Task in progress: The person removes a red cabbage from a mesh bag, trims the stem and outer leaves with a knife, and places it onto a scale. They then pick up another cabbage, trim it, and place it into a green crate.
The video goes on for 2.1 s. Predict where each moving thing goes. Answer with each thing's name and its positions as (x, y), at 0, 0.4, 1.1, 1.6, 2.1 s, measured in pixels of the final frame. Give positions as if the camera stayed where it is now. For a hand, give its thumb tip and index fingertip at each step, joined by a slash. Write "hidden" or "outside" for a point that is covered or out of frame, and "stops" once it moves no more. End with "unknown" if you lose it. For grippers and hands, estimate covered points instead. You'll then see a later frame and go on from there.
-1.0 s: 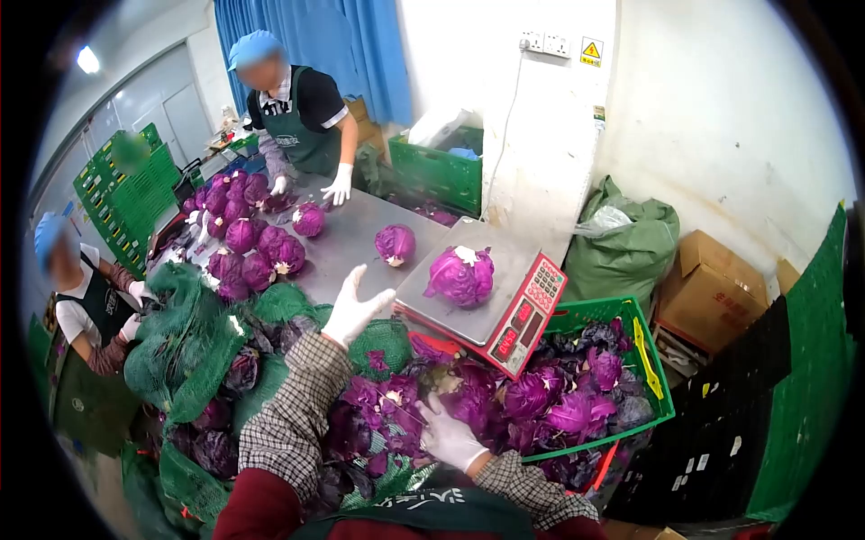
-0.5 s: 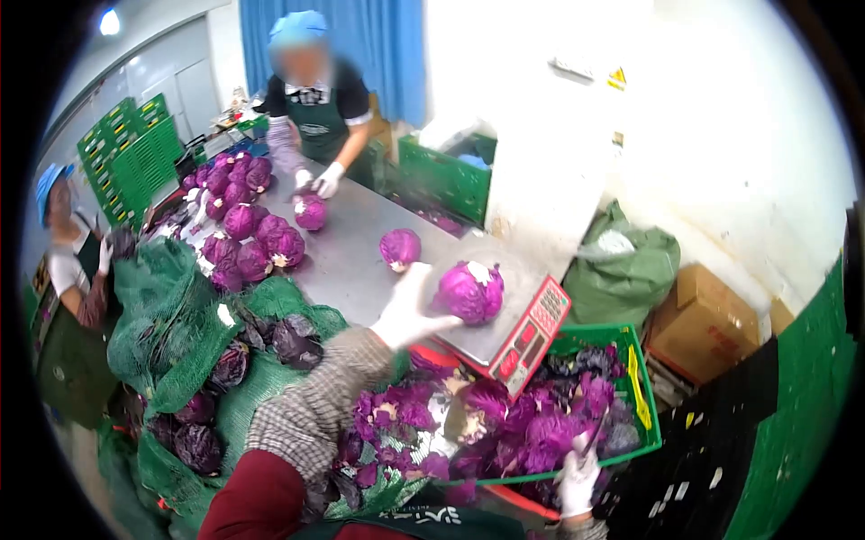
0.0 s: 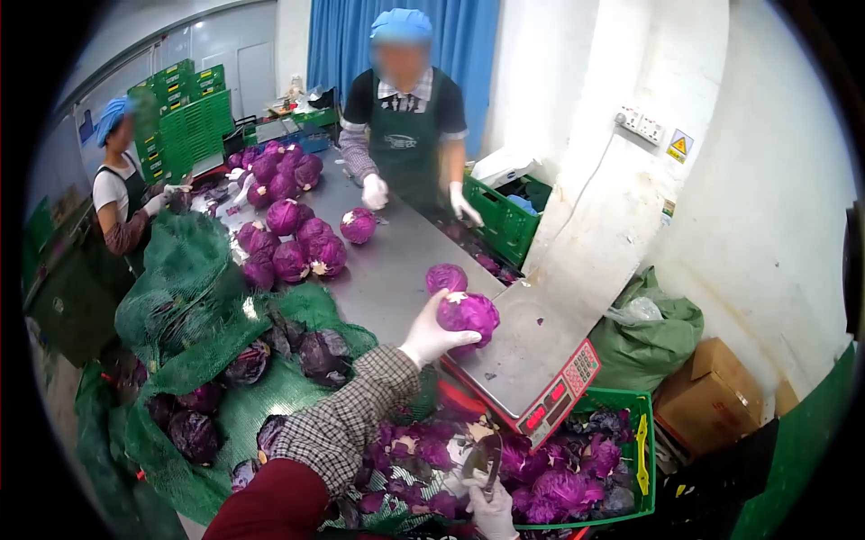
trimmed red cabbage: (468, 319) (402, 295) (427, 308) (403, 335) (403, 335)
trimming knife: (492, 467) (445, 464) (447, 469) (445, 471) (339, 498)
untrimmed red cabbage: (246, 475) (246, 475) (246, 475) (246, 475) (267, 486)
left hand: (477, 334)/(447, 291) (366, 279)/(407, 286) (440, 323)/(398, 291) (344, 439)/(318, 395) (281, 515)/(231, 471)
right hand: (469, 487)/(468, 478) (433, 476)/(433, 474) (435, 479)/(433, 476) (431, 480)/(430, 471) (360, 531)/(355, 527)

